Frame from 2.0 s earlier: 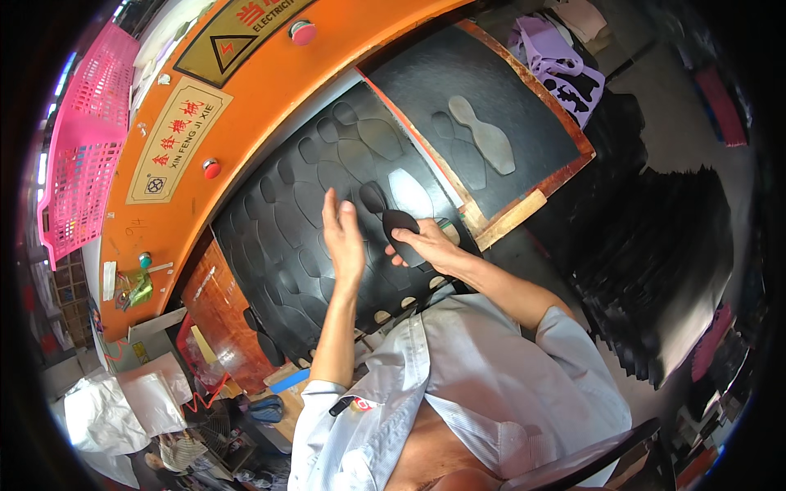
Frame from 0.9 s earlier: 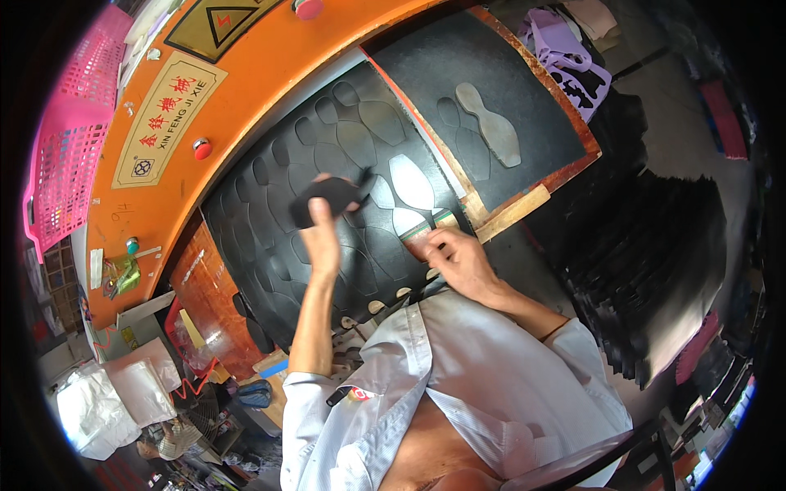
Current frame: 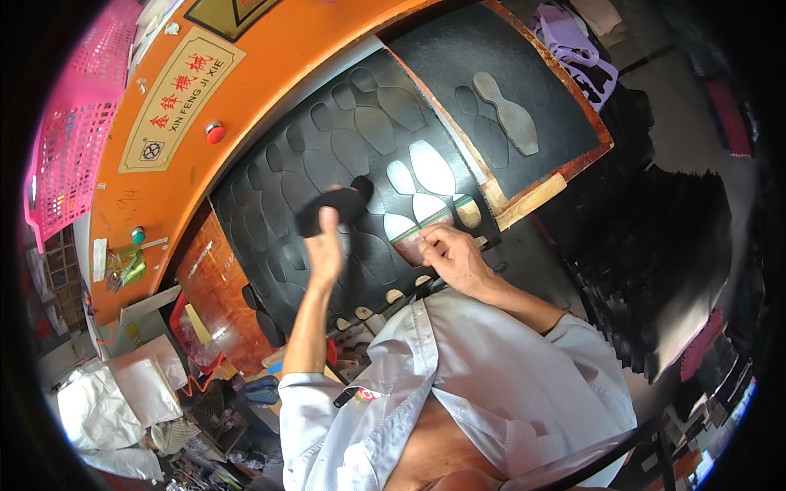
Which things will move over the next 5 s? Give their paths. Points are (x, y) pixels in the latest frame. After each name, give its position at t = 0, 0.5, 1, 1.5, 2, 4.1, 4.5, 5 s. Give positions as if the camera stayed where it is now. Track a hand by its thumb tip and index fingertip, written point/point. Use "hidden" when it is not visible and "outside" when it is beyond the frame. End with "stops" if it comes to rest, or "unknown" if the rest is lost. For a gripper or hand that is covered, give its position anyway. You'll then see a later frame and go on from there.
stack of black sole cutouts: (336, 205) (371, 250) (281, 224) (351, 266) (240, 251) (256, 309) (287, 308) (221, 303)
left hand: (327, 205)/(337, 195) (377, 273)/(387, 238) (264, 227)/(281, 195) (354, 285)/(367, 255) (229, 261)/(233, 223) (265, 309)/(252, 290) (294, 321)/(293, 298) (226, 299)/(214, 286)
right hand: (422, 245)/(424, 245) (402, 251)/(406, 260) (384, 273)/(388, 276) (377, 266)/(382, 276) (352, 288)/(357, 290) (302, 312)/(311, 318) (299, 301)/(306, 313) (283, 293)/(292, 300)

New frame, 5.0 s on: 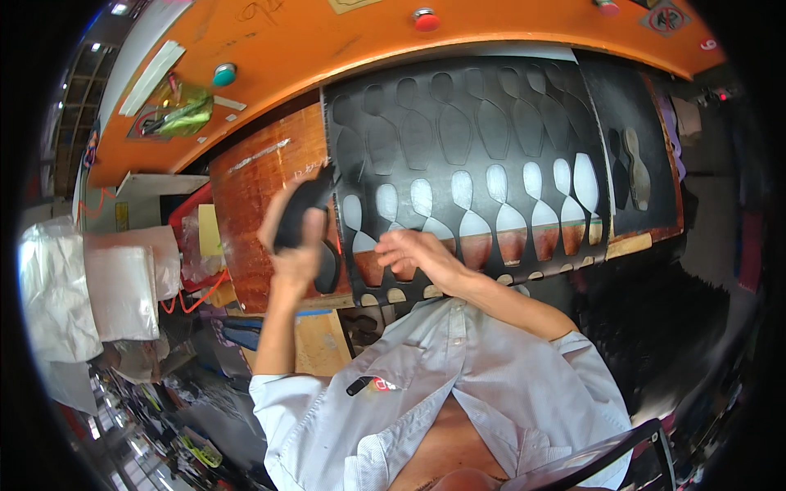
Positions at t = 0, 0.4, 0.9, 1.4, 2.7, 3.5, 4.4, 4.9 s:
stack of black sole cutouts: (306, 211) (431, 237) (425, 226) (364, 215) (327, 245) hidden (326, 237) (326, 237)
black die-cut rubber sheet: (464, 184) (464, 184) (464, 184) (464, 184) (464, 184) (468, 183) (481, 204) (493, 203)
left hand: (319, 209)/(305, 186) (422, 272)/(408, 231) (422, 208)/(422, 198) (379, 235)/(363, 221) (346, 272)/(310, 254) (329, 197)/(334, 212) (382, 202)/(369, 189) (574, 217)/(599, 187)
right hand: (393, 232)/(382, 245) (426, 235)/(425, 230) (443, 238)/(434, 212) (356, 206)/(361, 198) (332, 225)/(326, 223) (604, 210)/(610, 211) (594, 221)/(590, 225) (603, 214)/(592, 211)

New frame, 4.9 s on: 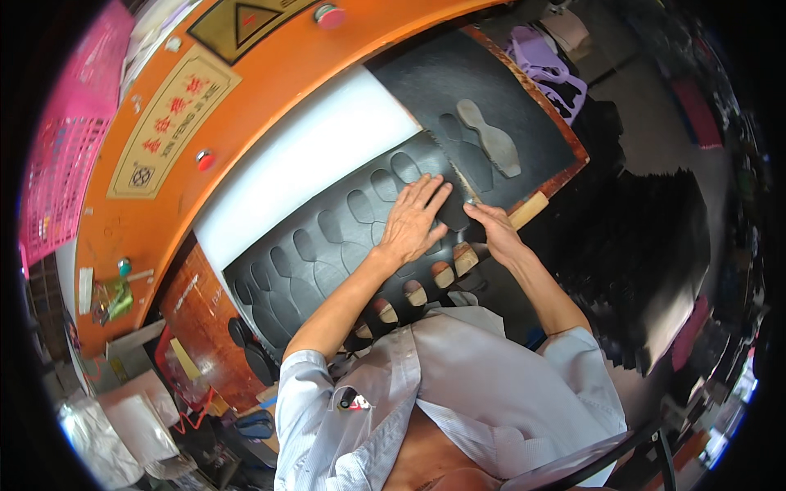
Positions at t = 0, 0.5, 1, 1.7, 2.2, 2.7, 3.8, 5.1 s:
stack of black sole cutouts: (435, 196) (295, 164) (409, 220) (378, 240) (349, 217) (383, 239) (376, 215) (380, 238)
left hand: (439, 226)/(448, 184) (288, 163)/(299, 141) (410, 244)/(426, 207) (375, 256)/(394, 225) (362, 222)/(362, 205) (386, 242)/(394, 219) (376, 225)/(375, 198) (374, 230)/(377, 210)
right hand: (467, 207)/(457, 210) (471, 212)/(475, 213) (438, 227)/(437, 240) (403, 256)/(403, 267) (415, 254)/(410, 271) (409, 246)/(409, 255) (402, 227)/(403, 236) (393, 218)/(405, 217)

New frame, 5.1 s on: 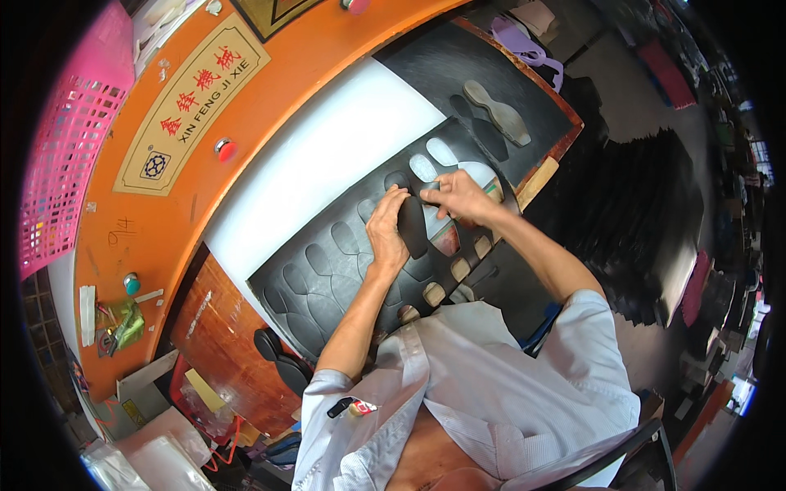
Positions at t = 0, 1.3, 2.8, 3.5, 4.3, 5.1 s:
stack of black sole cutouts: (410, 220) (424, 226) (400, 240) (405, 257) (317, 257) (258, 254)
left hand: (404, 212)/(406, 191) (409, 196)/(406, 191) (378, 223)/(381, 220) (419, 297)/(425, 248) (336, 256)/(325, 226) (254, 253)/(257, 223)
right hand: (421, 197)/(431, 197) (409, 170)/(414, 184) (413, 271)/(423, 227) (437, 262)/(441, 265) (402, 288)/(406, 295) (400, 298)/(403, 299)

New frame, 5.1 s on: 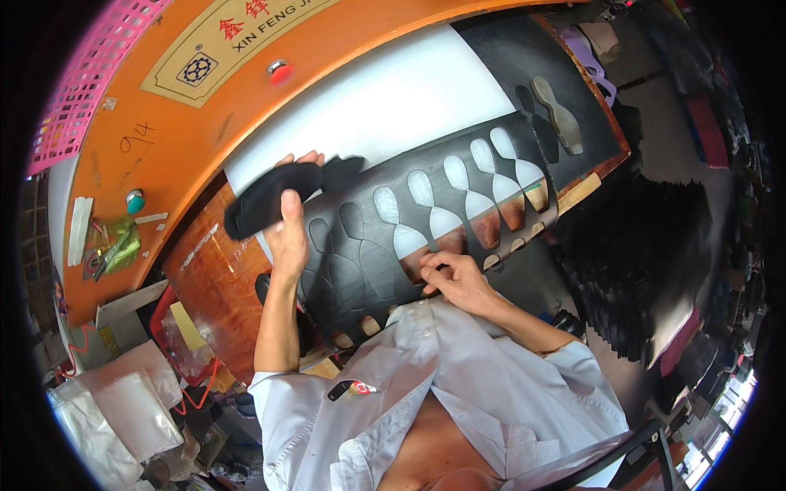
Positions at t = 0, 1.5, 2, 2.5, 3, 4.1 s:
stack of black sole cutouts: (290, 191) (337, 272) (232, 271) (314, 286) (253, 259) (341, 263)
left hand: (287, 190)/(295, 158) (333, 283)/(356, 256) (240, 261)/(235, 228) (314, 321)/(329, 271) (270, 258)/(266, 244) (356, 282)/(334, 257)
right hand: (423, 272)/(424, 273) (367, 279)/(374, 294) (358, 301)/(366, 305) (345, 280)/(352, 296) (349, 294)/(357, 302) (346, 214)/(343, 198)

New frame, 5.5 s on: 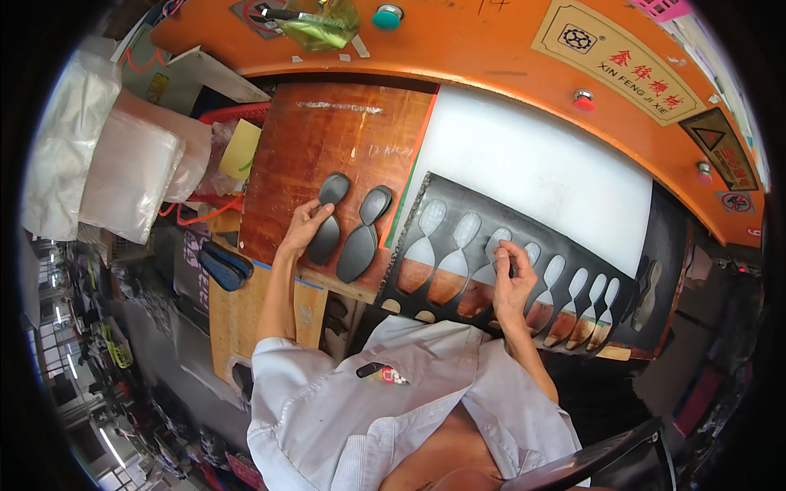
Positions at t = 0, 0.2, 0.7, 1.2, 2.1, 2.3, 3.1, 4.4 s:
black die-cut rubber sheet: (504, 266) (504, 266) (510, 272) (504, 278) (474, 440) (445, 467) (435, 484) (412, 435)
left hand: (331, 202)/(333, 209) (344, 214)/(341, 217) (399, 279)/(391, 266) (428, 190)/(422, 203) (494, 412)/(496, 412) (462, 457)/(465, 461) (511, 465)/(514, 459) (418, 443)/(420, 437)
right hand: (499, 252)/(499, 246) (498, 255)/(498, 250) (599, 325)/(609, 327) (606, 327)/(602, 329) outside/(441, 487) outside outside (360, 440)/(350, 434)

